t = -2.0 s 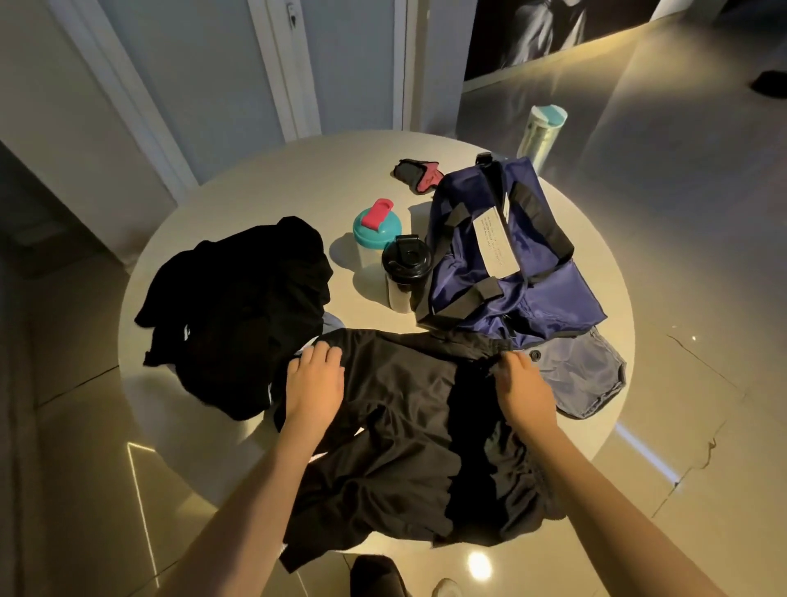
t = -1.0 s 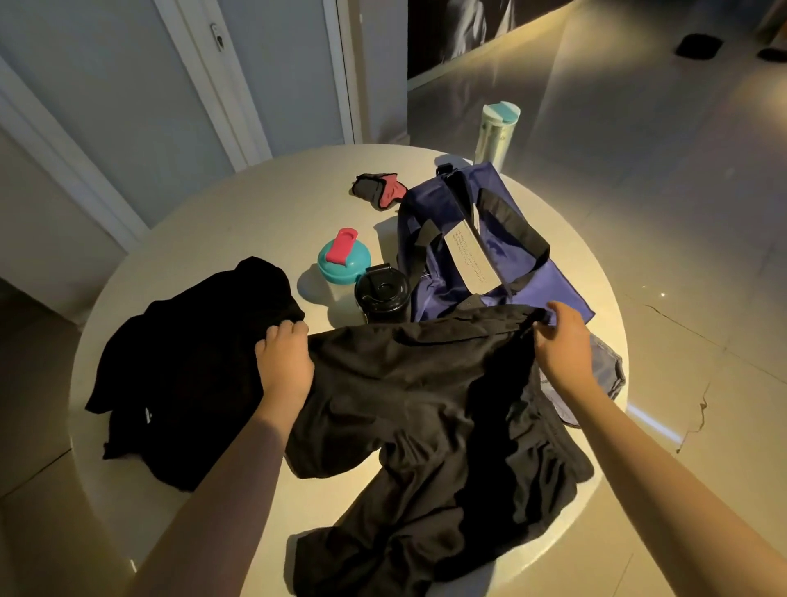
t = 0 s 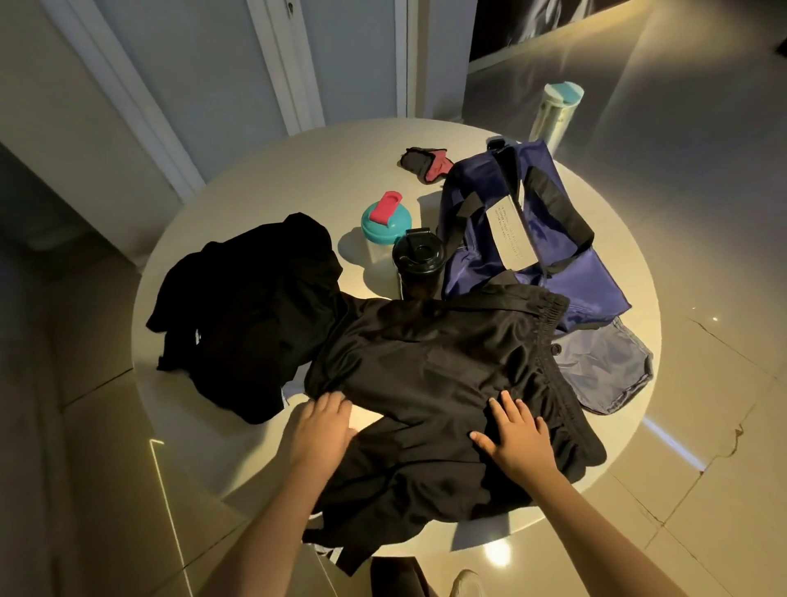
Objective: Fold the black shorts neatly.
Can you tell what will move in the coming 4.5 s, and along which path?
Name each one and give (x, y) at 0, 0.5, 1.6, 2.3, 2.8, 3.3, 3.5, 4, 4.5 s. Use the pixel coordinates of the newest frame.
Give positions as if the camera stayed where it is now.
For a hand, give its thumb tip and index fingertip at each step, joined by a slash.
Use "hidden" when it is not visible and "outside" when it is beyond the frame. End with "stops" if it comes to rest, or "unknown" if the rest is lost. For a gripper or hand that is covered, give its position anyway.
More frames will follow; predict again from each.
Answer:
black shorts with white stripes: (437, 400) (443, 407) (438, 402) (443, 409) (439, 417) (452, 409) (446, 404) (429, 379) (419, 370)
left hand: (361, 425)/(353, 395) (329, 410)/(325, 412) (351, 540)/(309, 492) (307, 541)/(307, 510) (333, 578)/(334, 551) (329, 493)/(316, 510) (331, 473)/(317, 472) (319, 335)/(314, 336) (353, 295)/(346, 292)
right hand: (471, 429)/(491, 394) (467, 474)/(480, 421) (492, 550)/(496, 504) (499, 502)/(491, 463) (558, 558)/(549, 498) (582, 481)/(565, 465) (582, 449)/(578, 441) (566, 342)/(563, 345) (548, 327)/(544, 319)

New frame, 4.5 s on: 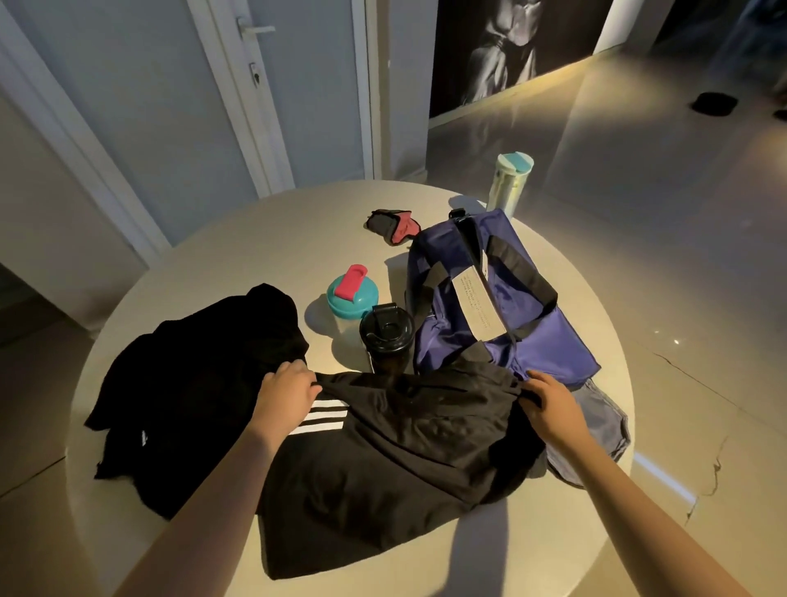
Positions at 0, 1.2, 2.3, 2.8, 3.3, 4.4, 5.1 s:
black shorts with white stripes: (393, 455) (419, 473) (424, 397) (440, 493) (440, 523) (424, 529) (415, 518)
left hand: (319, 376)/(312, 372) (329, 399)/(318, 391) (233, 362)/(248, 356) (303, 577)/(314, 561) outside/(350, 576) (338, 439)/(331, 415) (335, 436)/(325, 430)
right hand: (523, 399)/(518, 389) (561, 424)/(575, 431) (623, 371)/(611, 367) (596, 520)/(587, 509) (567, 561)/(550, 522) (438, 480)/(431, 433) (409, 441)/(402, 404)

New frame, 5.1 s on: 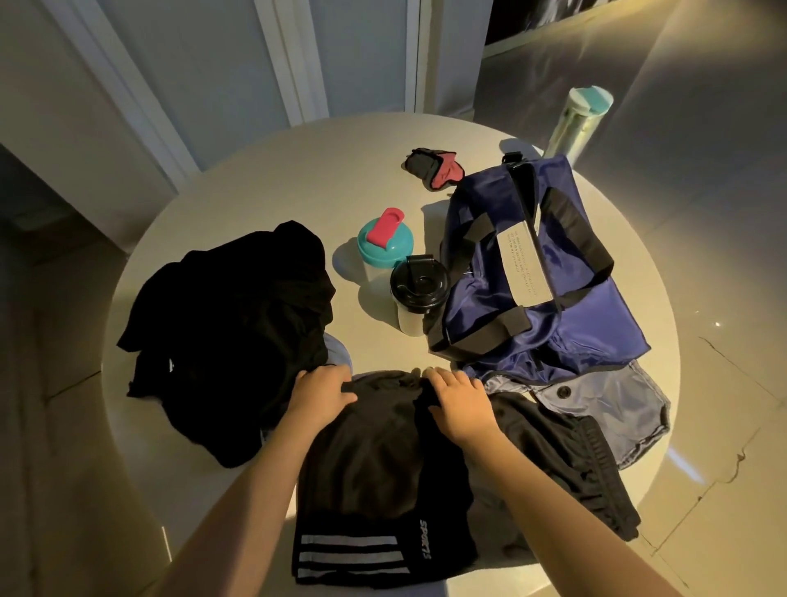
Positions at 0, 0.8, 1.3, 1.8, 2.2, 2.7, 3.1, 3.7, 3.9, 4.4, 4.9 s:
black shorts with white stripes: (430, 474) (440, 498) (436, 497) (451, 495) (463, 499) (466, 504) (461, 501) (422, 502) (421, 505) (411, 503) (433, 470)
left hand: (357, 385)/(347, 377) (307, 517)/(314, 488) (342, 507)/(340, 479) (431, 500)/(410, 448) (465, 530)/(448, 458) (468, 529)/(448, 453) (454, 564)/(431, 495) (403, 488)/(405, 457) (399, 484)/(399, 457) (342, 467)/(301, 458) (389, 386)/(386, 366)
right hand: (431, 400)/(427, 362) (436, 455)/(430, 437) (439, 514)/(434, 460) (475, 516)/(473, 482) (583, 491)/(605, 476) (595, 492)/(589, 493) (573, 461)/(577, 450) (438, 521)/(443, 483) (466, 500)/(454, 471) (462, 521)/(473, 451) (466, 525)/(501, 452)

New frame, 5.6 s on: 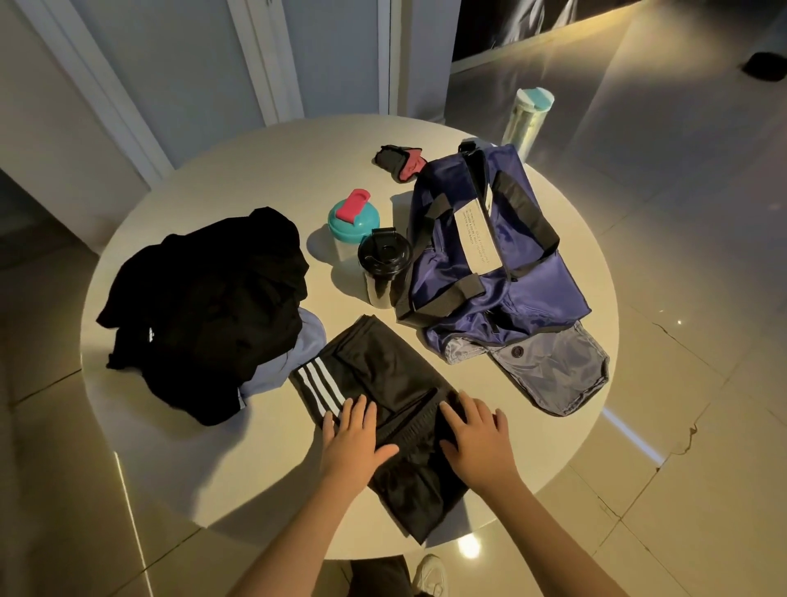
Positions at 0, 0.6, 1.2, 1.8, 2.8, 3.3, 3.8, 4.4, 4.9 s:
black shorts with white stripes: (396, 418) (404, 417) (397, 411) (391, 391) (387, 405) (384, 386) (383, 407) (382, 410) (383, 421)
left hand: (401, 437)/(370, 398) (392, 492)/(385, 447) (387, 513)/(392, 471) (351, 372)/(341, 376) (356, 361)/(344, 355) (359, 345)/(353, 331) (372, 481)/(363, 458) (375, 424)/(349, 386) (361, 413)/(338, 407)
right hand: (442, 452)/(443, 410) (431, 472)/(450, 450) (461, 511)/(435, 462) (422, 395)/(435, 356) (404, 368)/(389, 321) (417, 351)/(410, 336) (434, 463)/(424, 436) (394, 425)/(398, 369) (419, 406)/(427, 380)

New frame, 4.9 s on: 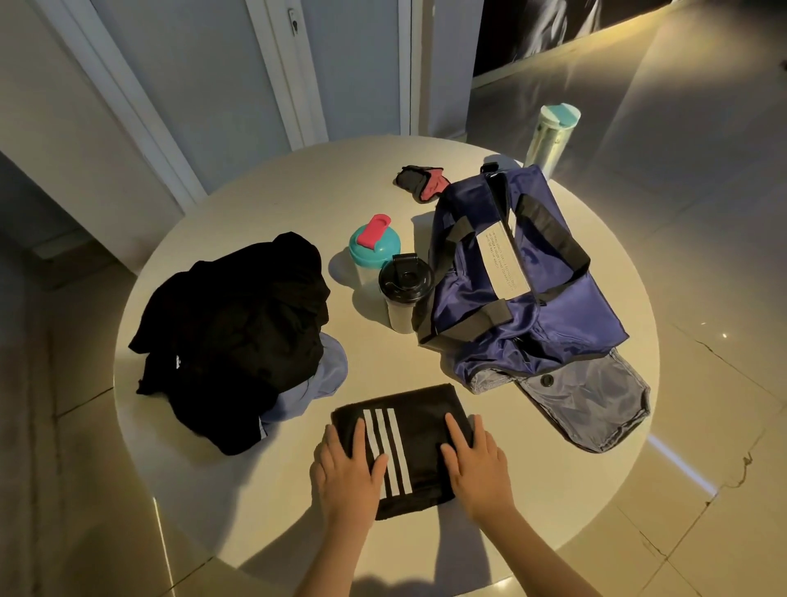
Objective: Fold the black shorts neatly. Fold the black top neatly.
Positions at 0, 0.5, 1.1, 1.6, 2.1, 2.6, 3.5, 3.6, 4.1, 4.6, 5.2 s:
black shorts with white stripes: (406, 449) (418, 460) (522, 417) (518, 403) (518, 399) (550, 387) stops
black top: (236, 338) (236, 338) (236, 338) (236, 338) (236, 338) (236, 338) (246, 340) (247, 343) (217, 319) (345, 336) (323, 414)
left hand: (382, 446)/(358, 436) (399, 463)/(355, 438) (498, 411)/(480, 360) (495, 404)/(504, 352) (487, 400)/(483, 354) (319, 421)/(312, 397) (193, 325)/(158, 303) (188, 322)/(174, 308) (139, 247)/(157, 248) (246, 370)/(254, 365) (213, 419)/(227, 391)
right hand: (443, 442)/(450, 411) (466, 461)/(464, 420) (581, 441)/(593, 402) (546, 436)/(570, 398) (545, 429)/(564, 400) (405, 410)/(403, 382) (259, 301)/(264, 279) (269, 298)/(266, 288) (272, 215)/(267, 227) (390, 274)/(385, 293) (262, 409)/(245, 383)

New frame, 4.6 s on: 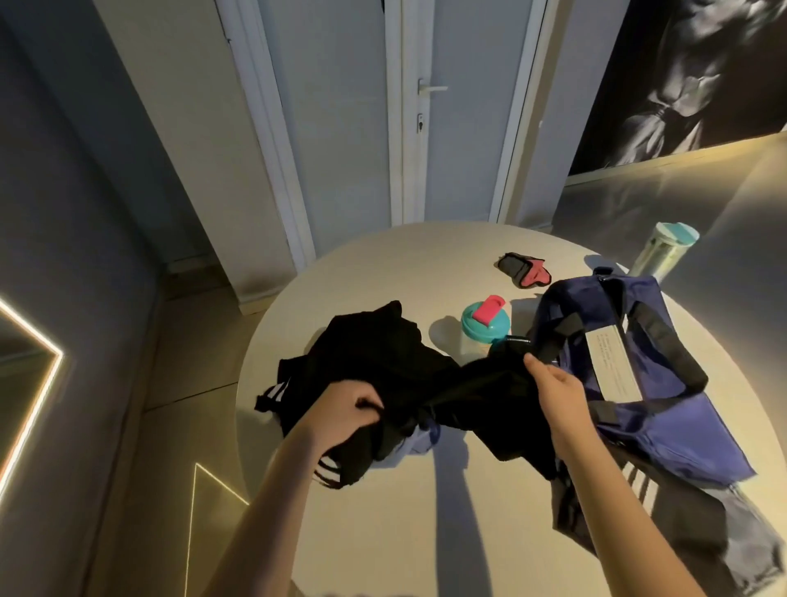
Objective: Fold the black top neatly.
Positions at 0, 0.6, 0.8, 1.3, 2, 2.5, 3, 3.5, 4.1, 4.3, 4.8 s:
black top: (461, 400) (428, 471) (436, 479) (461, 478) (505, 474) (460, 487) (492, 448) (511, 446) (523, 486) (534, 513) (588, 490)
left hand: (378, 411)/(387, 409) (349, 449)/(368, 426) (330, 437)/(344, 400) (357, 399)/(380, 368) (343, 399)/(378, 401) (421, 399)/(428, 379) (439, 385)/(426, 390) (482, 356)/(479, 360) (527, 370)/(527, 391) (556, 420)/(591, 408) (583, 386)/(583, 405)
right hand: (523, 354)/(513, 370) (382, 451)/(370, 422) (417, 406)/(410, 415) (435, 409)/(438, 414) (588, 405)/(581, 407) (422, 427)/(420, 422) (538, 375)/(518, 368) (573, 380)/(566, 352) (565, 376)/(560, 398) (569, 389)/(542, 387) (676, 418)/(649, 401)

